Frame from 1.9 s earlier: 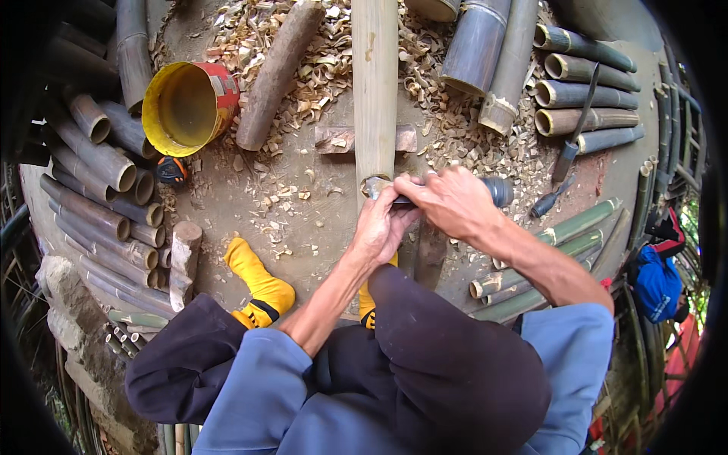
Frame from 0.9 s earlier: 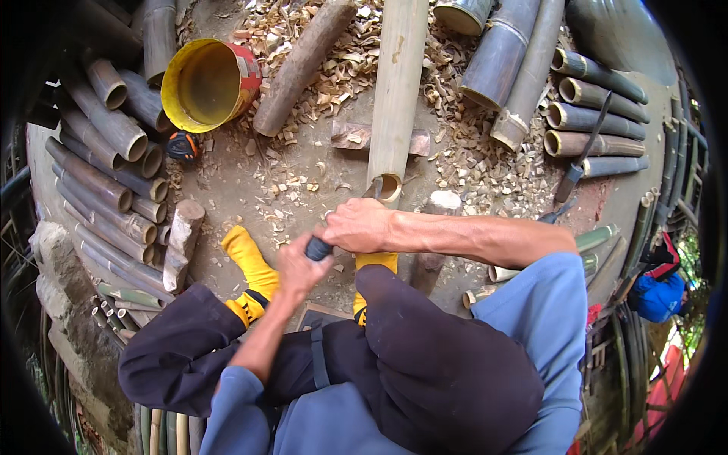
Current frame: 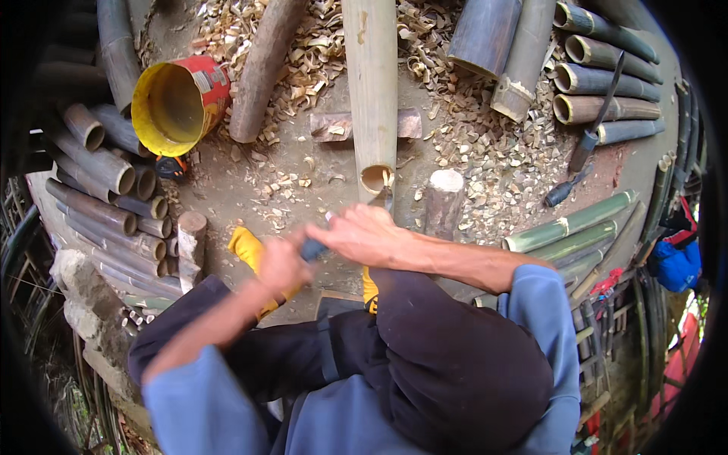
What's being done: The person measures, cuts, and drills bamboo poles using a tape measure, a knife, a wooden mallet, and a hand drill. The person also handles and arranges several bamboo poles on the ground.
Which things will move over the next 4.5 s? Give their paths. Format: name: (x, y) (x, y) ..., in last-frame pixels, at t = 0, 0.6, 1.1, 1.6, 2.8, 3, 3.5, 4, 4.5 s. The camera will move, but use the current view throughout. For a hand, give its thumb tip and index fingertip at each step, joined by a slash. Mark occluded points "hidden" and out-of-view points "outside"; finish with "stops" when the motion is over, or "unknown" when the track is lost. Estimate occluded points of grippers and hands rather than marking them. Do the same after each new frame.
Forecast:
curved knife with dark wrapped handle: (330, 233) (366, 241) (314, 203) (324, 166) (350, 157) (335, 165) (435, 196) (434, 207) (449, 173)
left hand: (310, 264)/(306, 233) (359, 271)/(347, 252) (291, 227)/(287, 206) (283, 145)/(285, 140) (306, 143)/(313, 131) (299, 164)/(292, 152) (416, 272)/(397, 221) (424, 189)/(429, 203) (418, 175)/(435, 157)
right hand: (333, 234)/(316, 222) (358, 246)/(350, 241) (321, 203)/(306, 196) (319, 173)/(326, 136) (349, 169)/(351, 146) (347, 184)/(337, 152) (423, 231)/(437, 193) (443, 231)/(439, 194) (456, 173)/(434, 163)

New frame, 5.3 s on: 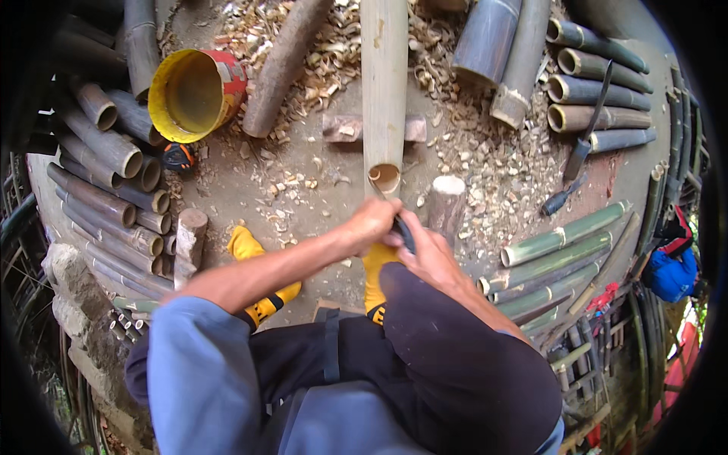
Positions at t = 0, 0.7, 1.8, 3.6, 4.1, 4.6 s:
curved knife with dark wrapped handle: (400, 225) (439, 176) (352, 244) (432, 210) (446, 181) (406, 228)
left hand: (401, 212)/(405, 220) (439, 224)/(439, 210) (348, 274)/(337, 258) (427, 194)/(432, 208) (420, 176)/(439, 165) (404, 214)/(403, 224)
right hand: (404, 247)/(400, 210) (449, 189)/(453, 185) (352, 242)/(346, 236) (437, 231)/(436, 195) (461, 178)/(432, 170) (404, 244)/(398, 212)

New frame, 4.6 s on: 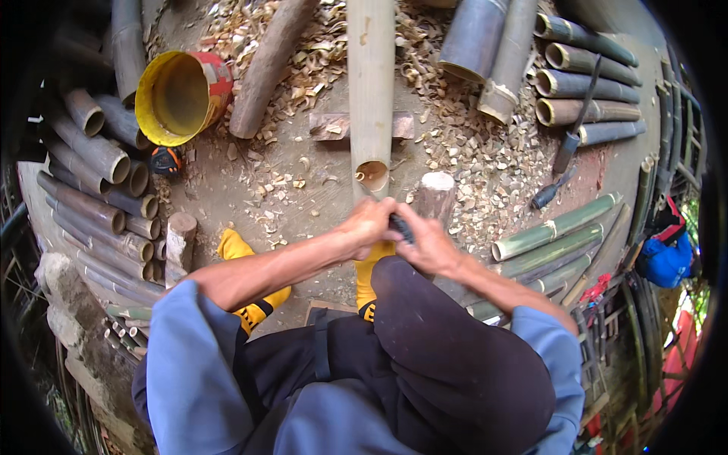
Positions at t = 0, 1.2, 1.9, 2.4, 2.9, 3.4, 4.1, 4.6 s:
curved knife with dark wrapped handle: (398, 224) (513, 172) stops
short brown bamboo tube: (267, 63) (354, 147) (363, 190) (405, 142) (409, 151) (359, 155) (451, 184) (466, 185)
wooden log mallet: (433, 210) (433, 210) (433, 210) (433, 210) (433, 210) (433, 210) (436, 226) (593, 348)
left hand: (396, 210)/(395, 220) (346, 149)/(354, 123) (348, 197)/(348, 147) (406, 202)/(395, 123) (412, 251)/(416, 190) (389, 236)/(376, 201) (492, 226)/(502, 185) (503, 221)/(515, 183)
right hand: (397, 241)/(389, 209) (362, 260)/(361, 214) (385, 282)/(373, 244) (387, 224)/(407, 191) (401, 177)/(404, 153) (290, 327)/(326, 246) (423, 244)/(459, 218) (538, 349)/(610, 338)

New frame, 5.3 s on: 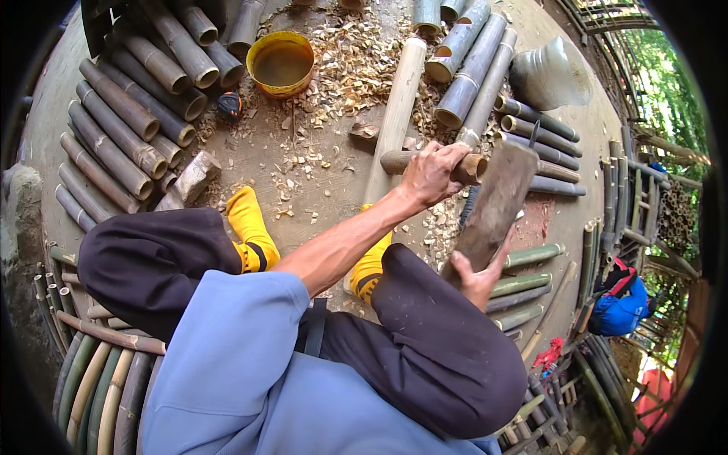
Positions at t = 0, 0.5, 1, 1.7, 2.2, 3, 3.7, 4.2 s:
short brown bamboo tube: (436, 165) (401, 152) (437, 160) (442, 158) (442, 9) outside (446, 14) (412, 132)
long pale bamboo pole with a hole: (387, 148) (387, 148) (387, 148) (389, 157) (483, 53) (503, 42) (472, 87) (395, 169)
wooden log mallet: (494, 212) (410, 256) (420, 247) (424, 244) (421, 261) (424, 250) stops
left hand: (459, 184)/(463, 150) (407, 175)/(407, 131) (448, 182)/(449, 140) (441, 180)/(450, 156) outside outside outside (428, 154)/(427, 124)
right hand: (452, 253)/(508, 223) (393, 288)/(431, 268) (410, 237)/(454, 210) (406, 148)/(445, 101) (397, 121)/(430, 67) (412, 142)/(446, 104) (399, 271)/(426, 247) (400, 269)/(423, 249)

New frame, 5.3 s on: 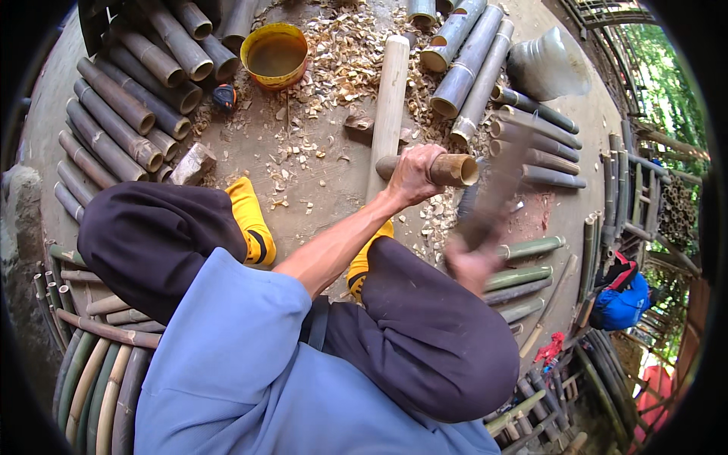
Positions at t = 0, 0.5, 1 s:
short brown bamboo tube: (431, 169) (425, 174) (416, 170)
wooden log mallet: (493, 193) (482, 194) (474, 191)
right hand: (475, 242)/(523, 220) (465, 237)/(513, 219) (447, 241)/(502, 208)

